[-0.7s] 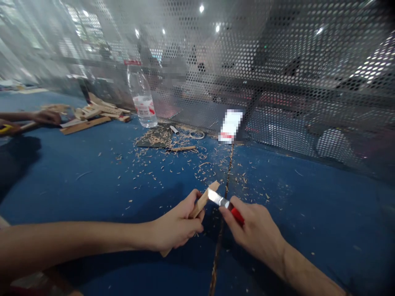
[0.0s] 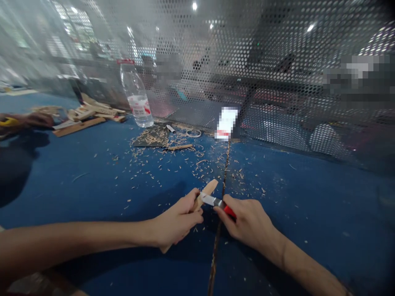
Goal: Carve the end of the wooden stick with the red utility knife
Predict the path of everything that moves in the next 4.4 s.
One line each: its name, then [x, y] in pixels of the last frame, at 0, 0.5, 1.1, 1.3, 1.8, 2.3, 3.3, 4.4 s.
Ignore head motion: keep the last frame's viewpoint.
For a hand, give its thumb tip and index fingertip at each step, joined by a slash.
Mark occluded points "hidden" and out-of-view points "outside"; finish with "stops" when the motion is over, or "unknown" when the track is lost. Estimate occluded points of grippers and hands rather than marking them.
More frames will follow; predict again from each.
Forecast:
red utility knife: [222, 206] [218, 211] [219, 209] [247, 181] [215, 212] [215, 210] [213, 213] [214, 214]
right hand: [219, 202]/[227, 209] [214, 212]/[221, 221] [215, 208]/[223, 213] [238, 184]/[245, 196] [207, 213]/[217, 224] [211, 209]/[218, 217] [208, 214]/[217, 225] [208, 215]/[217, 226]

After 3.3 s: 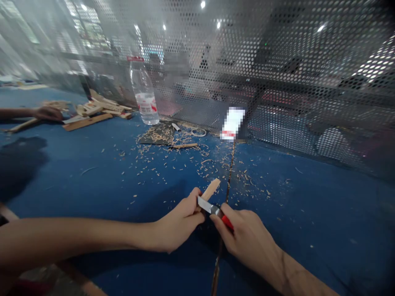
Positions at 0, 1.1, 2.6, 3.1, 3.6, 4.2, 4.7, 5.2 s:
wooden stick: hidden [193, 218] [193, 221] [194, 223] [184, 210] [181, 212] [185, 211] [189, 212]
red utility knife: [218, 213] [219, 213] [217, 214] [252, 183] [242, 186] [241, 186] [242, 186] [215, 202]
right hand: [213, 214]/[221, 225] [213, 214]/[221, 226] [214, 215]/[221, 223] [246, 184]/[253, 191] [240, 188]/[244, 191] [240, 187]/[242, 193] [239, 187]/[244, 193] [208, 205]/[215, 214]

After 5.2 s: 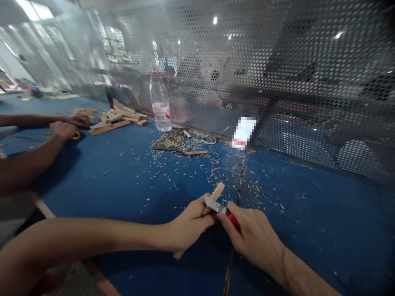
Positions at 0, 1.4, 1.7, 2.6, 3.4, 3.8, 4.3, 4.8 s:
wooden stick: [199, 220] [197, 226] [198, 224] [193, 238] [194, 221] [193, 222] [195, 223] [196, 223]
red utility knife: [225, 212] [254, 189] [233, 209] [257, 189] [247, 194] [233, 207] [237, 204] [225, 214]
left hand: [220, 221]/[215, 212] [216, 222]/[208, 220] [221, 225]/[214, 220] [226, 229]/[206, 234] [221, 202]/[208, 211] [220, 200]/[208, 209] [218, 195]/[213, 211] [220, 215]/[212, 212]
right hand: [219, 215]/[225, 225] [247, 189]/[252, 201] [228, 208]/[234, 219] [252, 190]/[256, 198] [242, 194]/[248, 202] [228, 208]/[233, 218] [229, 202]/[239, 219] [218, 214]/[225, 226]

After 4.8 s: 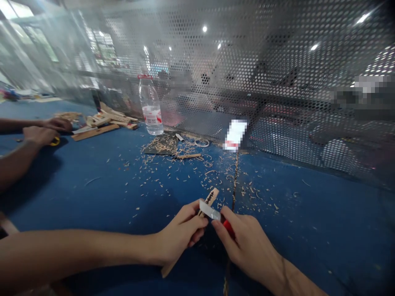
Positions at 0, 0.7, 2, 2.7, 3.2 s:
wooden stick: [191, 232] [188, 238] [186, 239] [186, 238] [187, 243]
red utility knife: [221, 219] [220, 213] [234, 209] [218, 218] [243, 202]
left hand: [215, 221]/[207, 218] [210, 214]/[200, 231] [212, 220]/[202, 225] [214, 227]/[198, 237] [211, 231]/[195, 239]
right hand: [213, 219]/[221, 232] [218, 209]/[225, 219] [230, 207]/[235, 214] [211, 221]/[223, 226] [236, 200]/[244, 212]

